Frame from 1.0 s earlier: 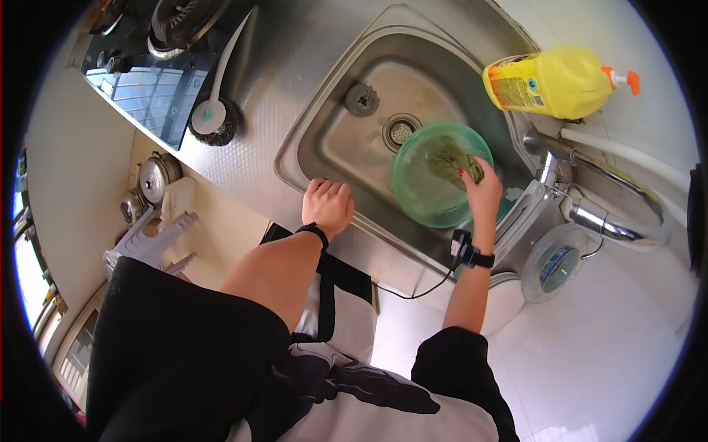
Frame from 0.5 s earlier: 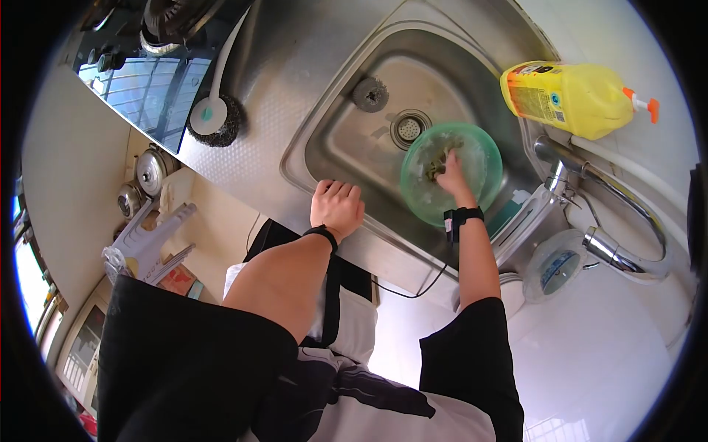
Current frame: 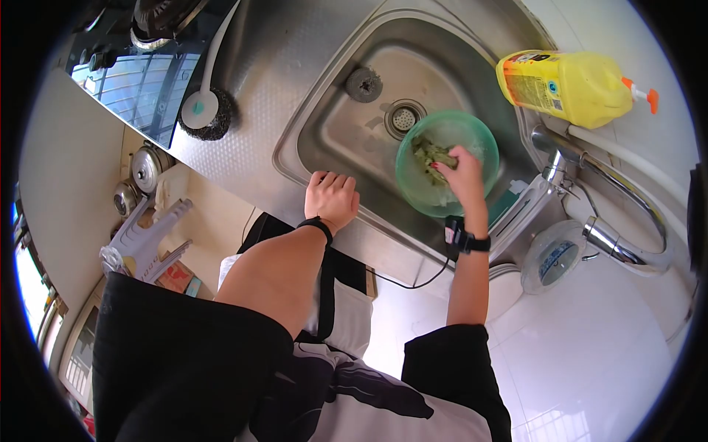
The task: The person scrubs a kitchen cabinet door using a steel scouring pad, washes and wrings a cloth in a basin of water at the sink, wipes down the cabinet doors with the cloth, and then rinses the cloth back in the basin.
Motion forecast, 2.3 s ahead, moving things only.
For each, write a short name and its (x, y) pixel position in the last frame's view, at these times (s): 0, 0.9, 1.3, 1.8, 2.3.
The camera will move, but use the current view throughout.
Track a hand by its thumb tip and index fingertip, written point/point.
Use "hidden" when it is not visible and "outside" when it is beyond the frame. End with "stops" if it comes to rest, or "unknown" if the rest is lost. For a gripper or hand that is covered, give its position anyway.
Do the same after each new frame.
left hand: (350, 190)/(349, 188) (352, 191)/(348, 190) (350, 192)/(348, 190) (350, 190)/(344, 189) (165, 258)/(161, 253)
right hand: (441, 166)/(452, 157) (433, 160)/(442, 138) (455, 170)/(459, 158) (452, 200)/(454, 187) (432, 217)/(440, 196)

